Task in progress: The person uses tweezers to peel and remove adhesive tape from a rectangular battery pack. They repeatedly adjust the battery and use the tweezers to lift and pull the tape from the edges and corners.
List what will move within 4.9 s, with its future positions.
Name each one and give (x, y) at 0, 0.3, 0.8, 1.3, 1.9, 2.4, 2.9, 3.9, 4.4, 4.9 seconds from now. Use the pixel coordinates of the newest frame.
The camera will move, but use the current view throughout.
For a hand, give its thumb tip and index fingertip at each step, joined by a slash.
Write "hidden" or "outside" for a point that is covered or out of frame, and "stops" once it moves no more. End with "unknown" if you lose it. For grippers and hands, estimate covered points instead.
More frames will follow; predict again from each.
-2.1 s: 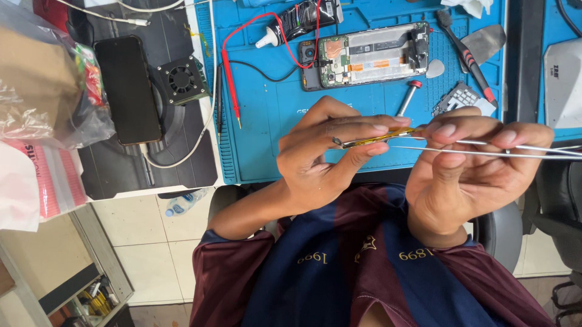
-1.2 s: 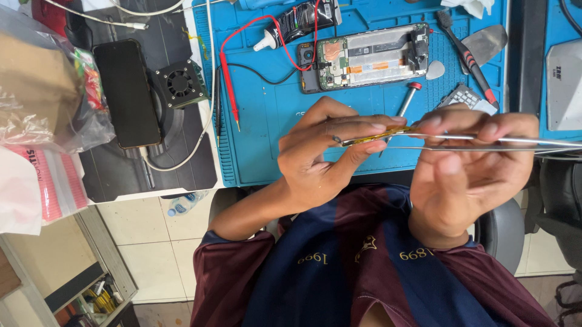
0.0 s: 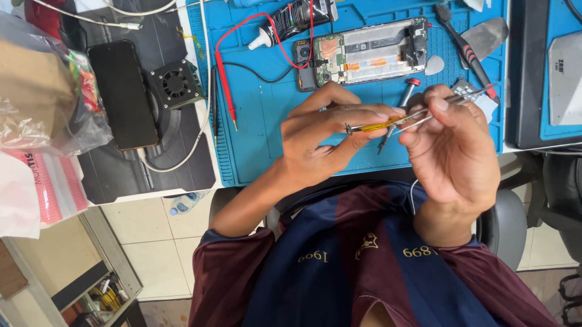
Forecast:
flat phone battery with yellow tape: (376, 126) (374, 113) (363, 116) (362, 118) (363, 118) (367, 115) (373, 107) (361, 117) (358, 122) (355, 126)
metal tweezers: (441, 108) (460, 106) (484, 134) (481, 132) (481, 133) (467, 117) (445, 104) (454, 123) (446, 127) (445, 118)
left hand: (385, 132)/(384, 112) (380, 118)/(377, 101) (373, 111)/(369, 100) (375, 114)/(373, 101) (376, 115)/(374, 97) (374, 122)/(374, 102) (377, 112)/(376, 94) (366, 117)/(367, 102) (353, 110)/(361, 106) (349, 104)/(356, 108)
right hand: (446, 101)/(432, 111) (449, 101)/(440, 107) (450, 118)/(457, 122) (452, 118)/(459, 122) (450, 119)/(457, 123) (444, 110)/(440, 114) (435, 99)/(426, 104) (433, 140)/(427, 113) (406, 133)/(415, 112) (405, 124)/(416, 106)

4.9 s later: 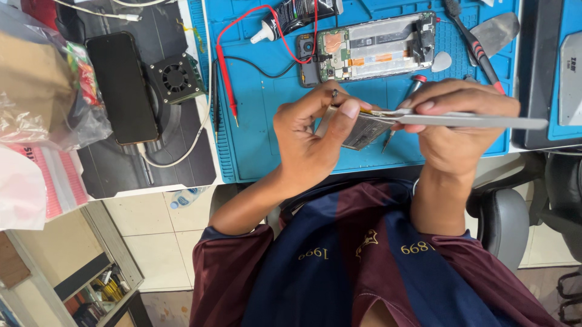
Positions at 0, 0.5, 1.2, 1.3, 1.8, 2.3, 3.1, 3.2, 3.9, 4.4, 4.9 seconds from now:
metal tweezers: (455, 120) (432, 100) (469, 134) (469, 134) (463, 121) (437, 104) (460, 128) (460, 128) (427, 100) (451, 116) (456, 121)
left hand: (355, 103)/(362, 107) (345, 104)/(350, 110) (346, 106)/(350, 115) (347, 108)/(351, 115) (351, 111)/(357, 113) (351, 103)/(355, 110) (350, 111)/(359, 111) stops
right hand: (413, 125)/(424, 106) (417, 109)/(412, 108) (428, 128)/(441, 112) (427, 127)/(442, 111) (428, 124)/(431, 116) (426, 113)/(412, 122) (426, 129)/(428, 121) (425, 128)/(426, 121) (424, 107)/(409, 119) (422, 121)/(419, 119) (425, 122)/(420, 120)

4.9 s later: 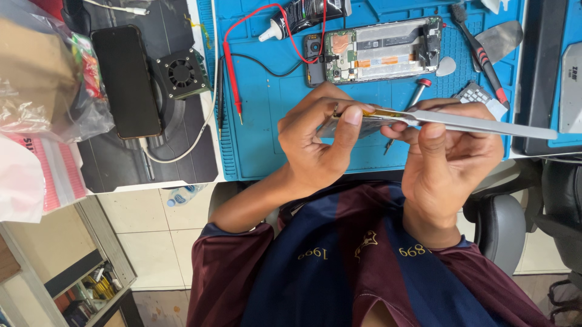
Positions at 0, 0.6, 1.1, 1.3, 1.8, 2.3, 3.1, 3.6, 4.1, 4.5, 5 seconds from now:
flat phone battery with yellow tape: (366, 121) (367, 123) (368, 121) (370, 121) (368, 129) (373, 134) (382, 106) (378, 102) (373, 104) (369, 104) (366, 104)
metal tweezers: (464, 123) (471, 124) (465, 108) (506, 104) (464, 107) (455, 126) (435, 135) (426, 123) (419, 113) (416, 108) (409, 108)
left hand: (358, 110)/(367, 107) (362, 111)/(371, 109) (367, 106)/(376, 104) (369, 106)/(377, 104) (380, 122)/(342, 45) (393, 135)/(353, 56) (388, 120)/(381, 115) (383, 111)/(386, 73) (374, 113)/(377, 78) (369, 113)/(372, 75) (367, 112)/(372, 74)
right hand: (434, 123)/(428, 122) (435, 124)/(431, 122) (457, 113)/(443, 118) (479, 105)/(484, 96) (409, 116)/(436, 80) (403, 122)/(419, 106) (400, 117)/(421, 110) (395, 105)/(416, 93) (385, 101)/(402, 86) (380, 98)/(401, 81) (375, 94)/(391, 83)

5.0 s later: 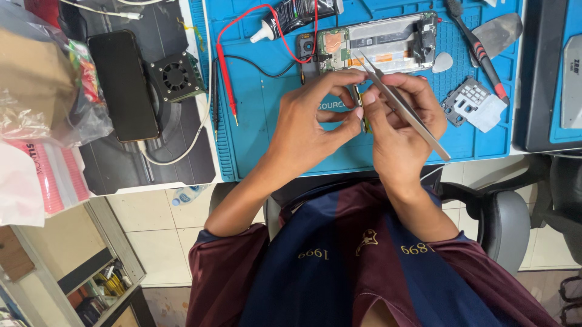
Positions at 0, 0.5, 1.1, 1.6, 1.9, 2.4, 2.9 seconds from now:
metal tweezers: (404, 107) (410, 105) (406, 126) (395, 126) (392, 126) (400, 136) (394, 134)
left hand: (360, 113)/(363, 74) (353, 109)/(361, 71) (361, 109)/(365, 68) (355, 105)/(356, 70) (355, 104)/(359, 67) (361, 108)/(365, 70) (362, 115)/(370, 63)
right hand: (369, 94)/(385, 82) (381, 92)/(392, 80) (371, 113)/(389, 99) (362, 112)/(380, 100) (362, 113)/(379, 101) (370, 126)/(387, 110) (364, 121)/(380, 103)

